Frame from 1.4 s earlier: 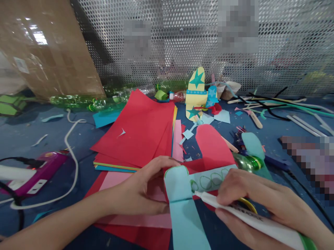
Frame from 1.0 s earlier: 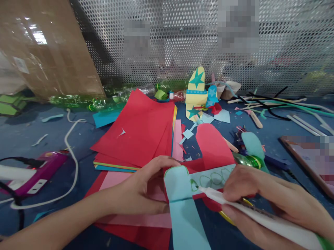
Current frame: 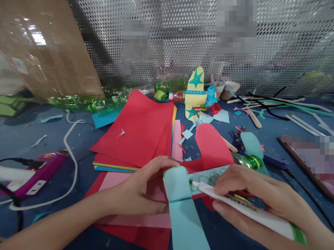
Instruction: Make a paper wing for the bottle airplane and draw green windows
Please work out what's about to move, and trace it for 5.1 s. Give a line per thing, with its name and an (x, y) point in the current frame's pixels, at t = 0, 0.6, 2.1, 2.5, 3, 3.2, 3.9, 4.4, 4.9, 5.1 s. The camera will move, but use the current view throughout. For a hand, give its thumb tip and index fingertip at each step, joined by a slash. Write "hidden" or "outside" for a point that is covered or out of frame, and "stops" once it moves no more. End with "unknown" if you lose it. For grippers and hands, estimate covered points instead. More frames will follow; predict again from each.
white marker with green end: (249, 211) (251, 217) (254, 217) (257, 219) (262, 218) (263, 217) (260, 214) (254, 210) (253, 212) (253, 214)
right hand: (220, 201)/(219, 206) (216, 205)/(219, 207) (220, 203)/(222, 213) (222, 199)/(225, 210) (225, 196)/(231, 211) (226, 198)/(232, 214) (222, 198)/(226, 207) (219, 199)/(224, 205) (218, 203)/(225, 207) (221, 203)/(227, 209)

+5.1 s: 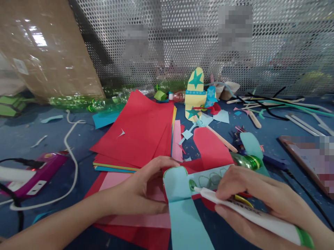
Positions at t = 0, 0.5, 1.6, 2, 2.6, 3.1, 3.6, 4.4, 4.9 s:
white marker with green end: (252, 214) (252, 214) (252, 215) (255, 218) (257, 218) (259, 216) (261, 218) (261, 217) (259, 214)
right hand: (221, 203)/(226, 209) (219, 204)/(221, 209) (219, 202)/(221, 210) (221, 203)/(222, 213) (223, 199)/(225, 213) (222, 199)/(226, 211) (223, 200)/(226, 213) (222, 198)/(225, 210) (207, 200)/(215, 203)

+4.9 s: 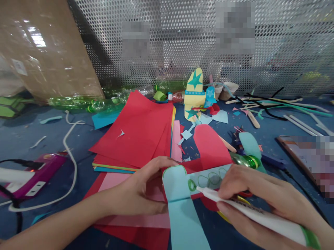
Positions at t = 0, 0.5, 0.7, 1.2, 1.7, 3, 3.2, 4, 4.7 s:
white marker with green end: (257, 213) (254, 212) (254, 212) (255, 214) (254, 207) (251, 212) (249, 211) (253, 215) (254, 213)
right hand: (205, 199)/(213, 202) (223, 200)/(224, 208) (219, 201)/(223, 208) (220, 198)/(223, 205) (224, 196)/(224, 198) (226, 197)/(225, 208) (225, 198)/(226, 208) (228, 200)/(230, 211) (224, 196)/(223, 203)

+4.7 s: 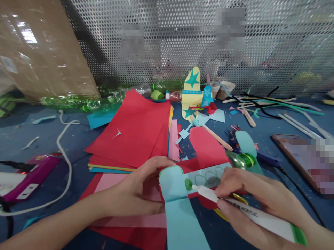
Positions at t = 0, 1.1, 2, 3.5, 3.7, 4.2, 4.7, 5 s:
white marker with green end: (248, 212) (258, 200) (255, 201) (254, 201) (254, 199) (253, 198) (252, 202) (254, 203)
right hand: (220, 195)/(219, 202) (218, 181)/(225, 190) (218, 182)/(225, 194) (219, 184)/(226, 197) (218, 183)/(225, 194) (217, 181)/(224, 192) (218, 183)/(224, 195) (221, 187)/(227, 202)

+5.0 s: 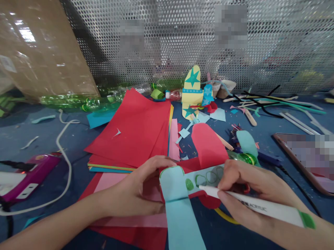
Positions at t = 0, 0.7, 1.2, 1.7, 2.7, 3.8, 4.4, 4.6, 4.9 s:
white marker with green end: (256, 204) (261, 200) (257, 201) (256, 201) (266, 203) (271, 202) (272, 200) (270, 198) (270, 197)
right hand: (222, 187)/(228, 203) (223, 183)/(231, 194) (221, 187)/(229, 199) (219, 185)/(228, 197) (227, 183)/(236, 196) (231, 182)/(239, 197) (232, 180)/(238, 194) stops

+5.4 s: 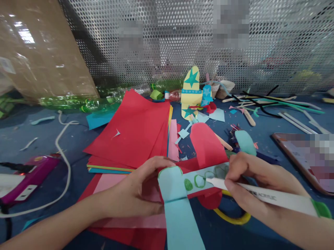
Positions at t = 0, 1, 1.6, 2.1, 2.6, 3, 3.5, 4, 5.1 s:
white marker with green end: (267, 196) (258, 197) (265, 197) (268, 195) (264, 194) (254, 196) (254, 196) (255, 194) (255, 199)
right hand: (227, 180)/(235, 193) (224, 181)/(230, 192) (225, 178)/(232, 190) (227, 177)/(234, 190) (223, 179)/(230, 189) (217, 183)/(226, 192) (216, 182)/(223, 193) (219, 180)/(225, 190) (218, 183)/(225, 194)

